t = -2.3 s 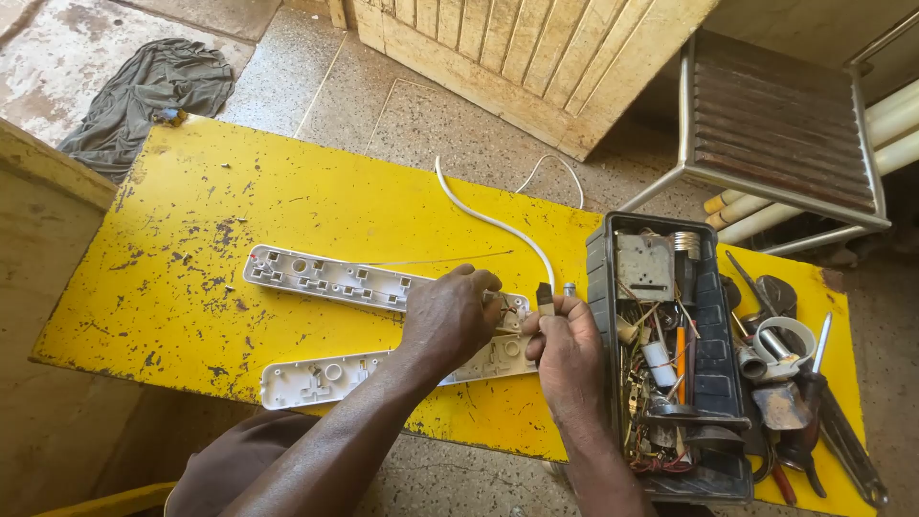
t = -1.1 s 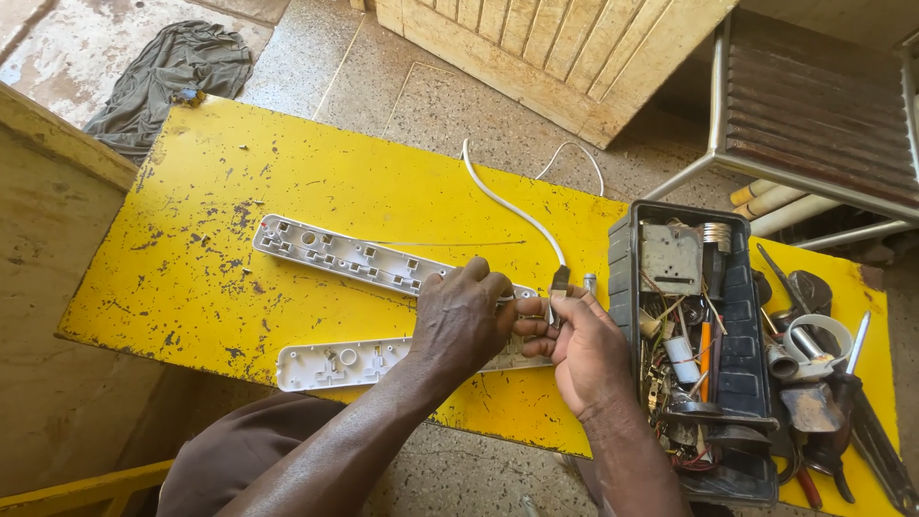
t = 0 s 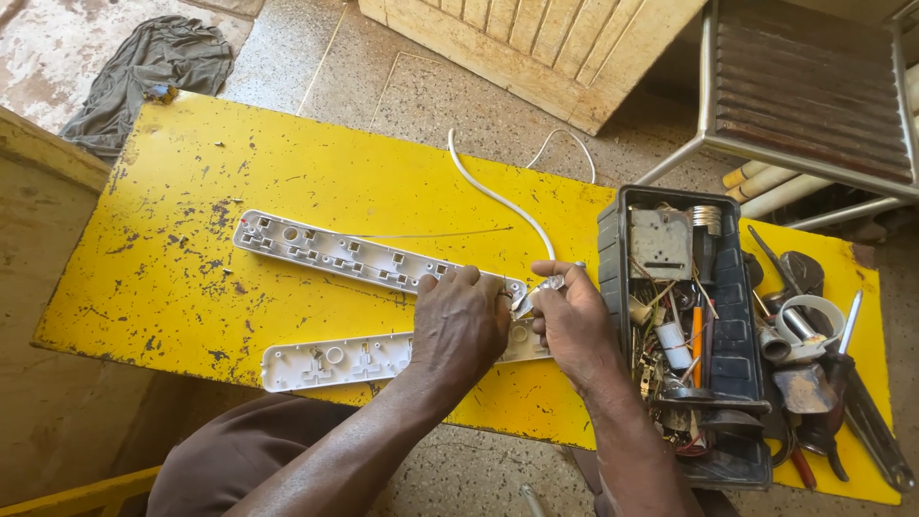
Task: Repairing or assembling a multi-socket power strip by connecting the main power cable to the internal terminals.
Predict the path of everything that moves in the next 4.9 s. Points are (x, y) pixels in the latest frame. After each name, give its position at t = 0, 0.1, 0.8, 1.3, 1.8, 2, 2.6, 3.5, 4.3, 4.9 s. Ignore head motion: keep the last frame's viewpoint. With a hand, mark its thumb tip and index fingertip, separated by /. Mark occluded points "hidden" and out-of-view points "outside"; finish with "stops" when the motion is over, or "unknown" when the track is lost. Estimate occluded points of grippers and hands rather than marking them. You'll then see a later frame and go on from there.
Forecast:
small metal knife blade: (538, 293) (540, 293) (519, 309) (519, 311) (520, 308) (536, 293) (525, 309) (525, 304) (524, 301) (532, 293)
right hand: (537, 302)/(533, 271) (543, 296)/(537, 267) (516, 291)/(509, 285) (526, 291)/(516, 291) (521, 291)/(511, 287) (545, 290)/(544, 261) (538, 308)/(543, 299) (541, 306)/(530, 293) (544, 308)/(520, 292) (544, 295)/(525, 271)

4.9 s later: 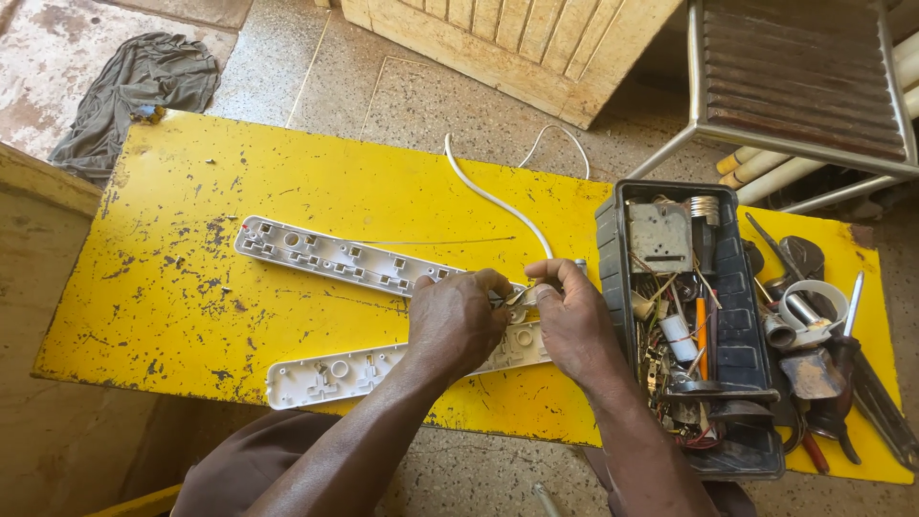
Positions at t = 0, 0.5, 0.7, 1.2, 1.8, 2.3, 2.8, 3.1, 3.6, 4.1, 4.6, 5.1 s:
small metal knife blade: (534, 294) (525, 295) (523, 295) (523, 295) (528, 289) (524, 294) (527, 297) (536, 287) (536, 284) (531, 288) (550, 271) (549, 285)
left hand: (505, 308)/(511, 294) (503, 302)/(508, 293) (506, 303)/(509, 296) (503, 302)/(512, 299) (505, 305)/(512, 304) (501, 305)/(512, 298) (495, 298)/(513, 297) (497, 293)/(515, 297) stops
right hand: (547, 295)/(527, 273) (531, 294)/(535, 275) (532, 292)/(534, 276) (534, 290)/(536, 278) (544, 284)/(546, 273) (533, 291)/(533, 277) (535, 292)/(535, 277) (531, 292)/(533, 268) (534, 289)/(529, 260) (536, 288)/(532, 270) (566, 261)/(563, 244) (547, 289)/(553, 248)

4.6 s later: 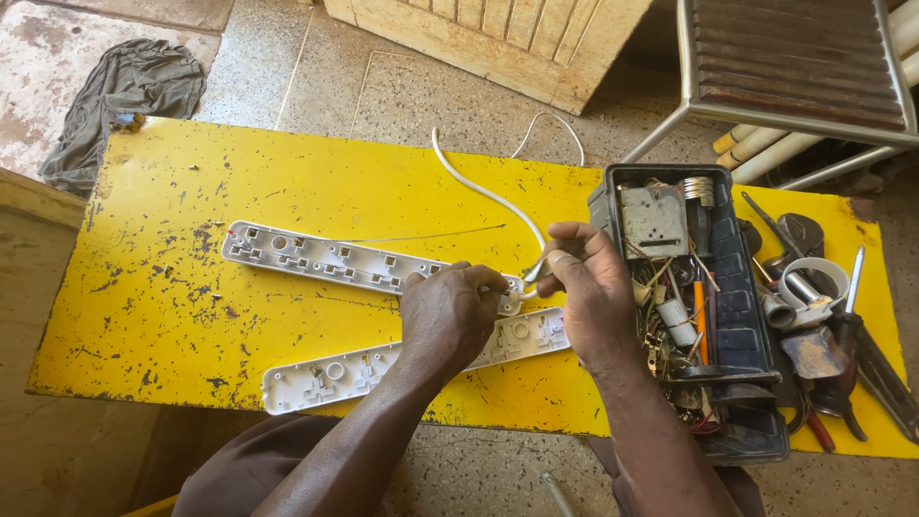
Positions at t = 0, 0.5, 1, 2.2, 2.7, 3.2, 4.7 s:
small metal knife blade: (541, 263) (541, 276) (534, 265) (534, 286) (531, 290) (533, 286) (517, 293)
left hand: (491, 286)/(509, 287) (495, 285)/(506, 280) (505, 276)/(518, 270) (487, 262)/(494, 255) (499, 275)/(508, 270) (504, 272)/(515, 271) (490, 273)/(513, 277)
right hand: (556, 252)/(553, 234) (539, 281)/(544, 239) (537, 268)/(537, 227) (538, 293)/(531, 273) (545, 298)/(527, 283) (551, 290)/(536, 287) (521, 294)/(516, 288)

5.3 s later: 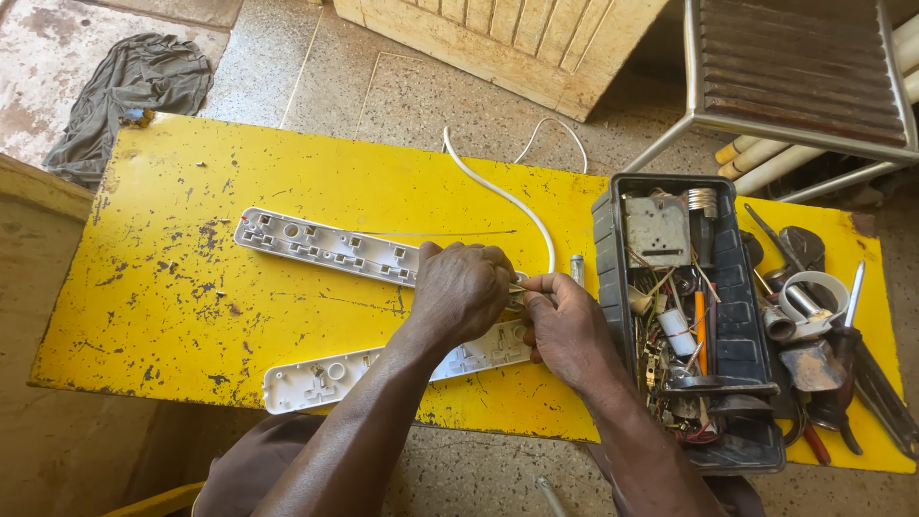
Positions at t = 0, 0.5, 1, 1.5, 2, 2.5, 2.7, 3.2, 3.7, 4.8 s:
small metal knife blade: (524, 297) (523, 297) (523, 302) (538, 290) (535, 277) (531, 278) (530, 278) (520, 281) stops
left hand: (497, 272)/(514, 278) (499, 271)/(512, 278) (499, 279)/(516, 277) (499, 284)/(516, 281) (510, 287)/(513, 285) (497, 284)/(501, 291) stops
right hand: (526, 294)/(519, 289) (530, 295)/(520, 290) (536, 306)/(529, 300) (543, 294)/(538, 283) (548, 279)/(540, 267) (541, 281)/(542, 265) (540, 281)/(540, 265) (528, 287)/(524, 277) (528, 291)/(520, 277) (528, 289)/(516, 273)

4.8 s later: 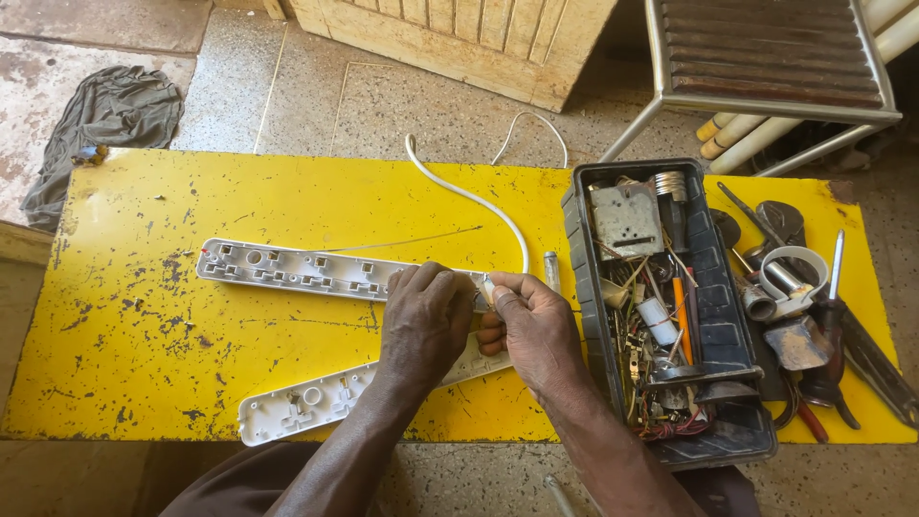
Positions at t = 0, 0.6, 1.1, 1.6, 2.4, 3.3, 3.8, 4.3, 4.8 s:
small metal knife blade: (488, 290) (522, 267) (521, 268) (519, 270) (498, 292) (486, 292) (503, 282) (505, 287) (494, 296)
left hand: (463, 287)/(470, 295) (446, 279)/(460, 261) (430, 263)/(443, 238) (467, 281)/(475, 269) (476, 280)/(474, 281) (470, 282)/(473, 277) (464, 282)/(473, 277) (470, 288)/(484, 270) (472, 282)/(479, 283)
right hand: (498, 292)/(487, 276) (532, 276)/(527, 251) (525, 287)/(525, 255) (513, 294)/(519, 258) (500, 304)/(506, 288) (493, 304)/(495, 281) (514, 294)/(510, 270) (514, 307)/(511, 276) (504, 315)/(502, 282)

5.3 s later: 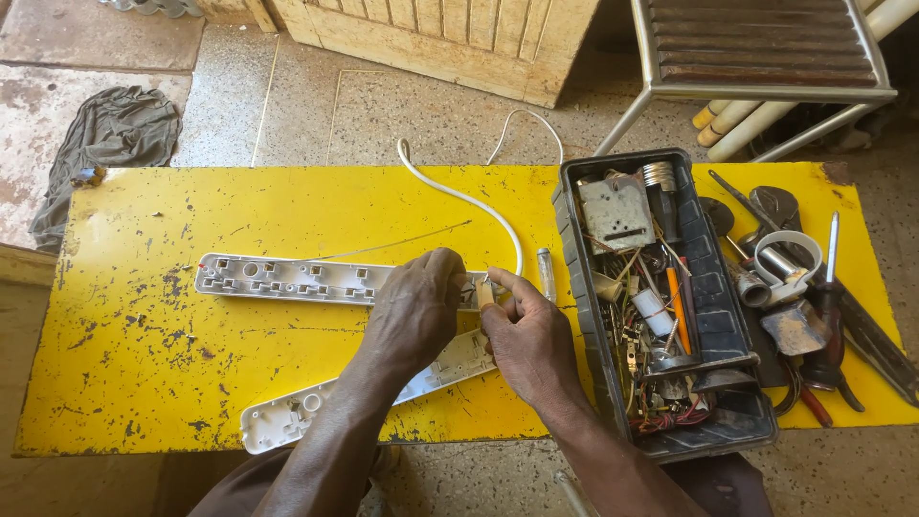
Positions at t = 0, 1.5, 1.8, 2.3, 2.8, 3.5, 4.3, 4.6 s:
small metal knife blade: (485, 294) (514, 253) (488, 245) (484, 253) stops
left hand: (455, 273)/(464, 282) (404, 232)/(408, 227) (405, 229)/(411, 222) (395, 221)/(402, 211) (347, 197)/(343, 186) (440, 269)/(444, 251) (464, 276)/(469, 269) (453, 265)/(463, 255)
right hand: (491, 314)/(495, 278) (519, 274)/(519, 243) (495, 264)/(490, 241) (525, 260)/(510, 242) (498, 225)/(494, 205) (508, 275)/(497, 270) (475, 286)/(474, 279) (466, 284)/(472, 283)

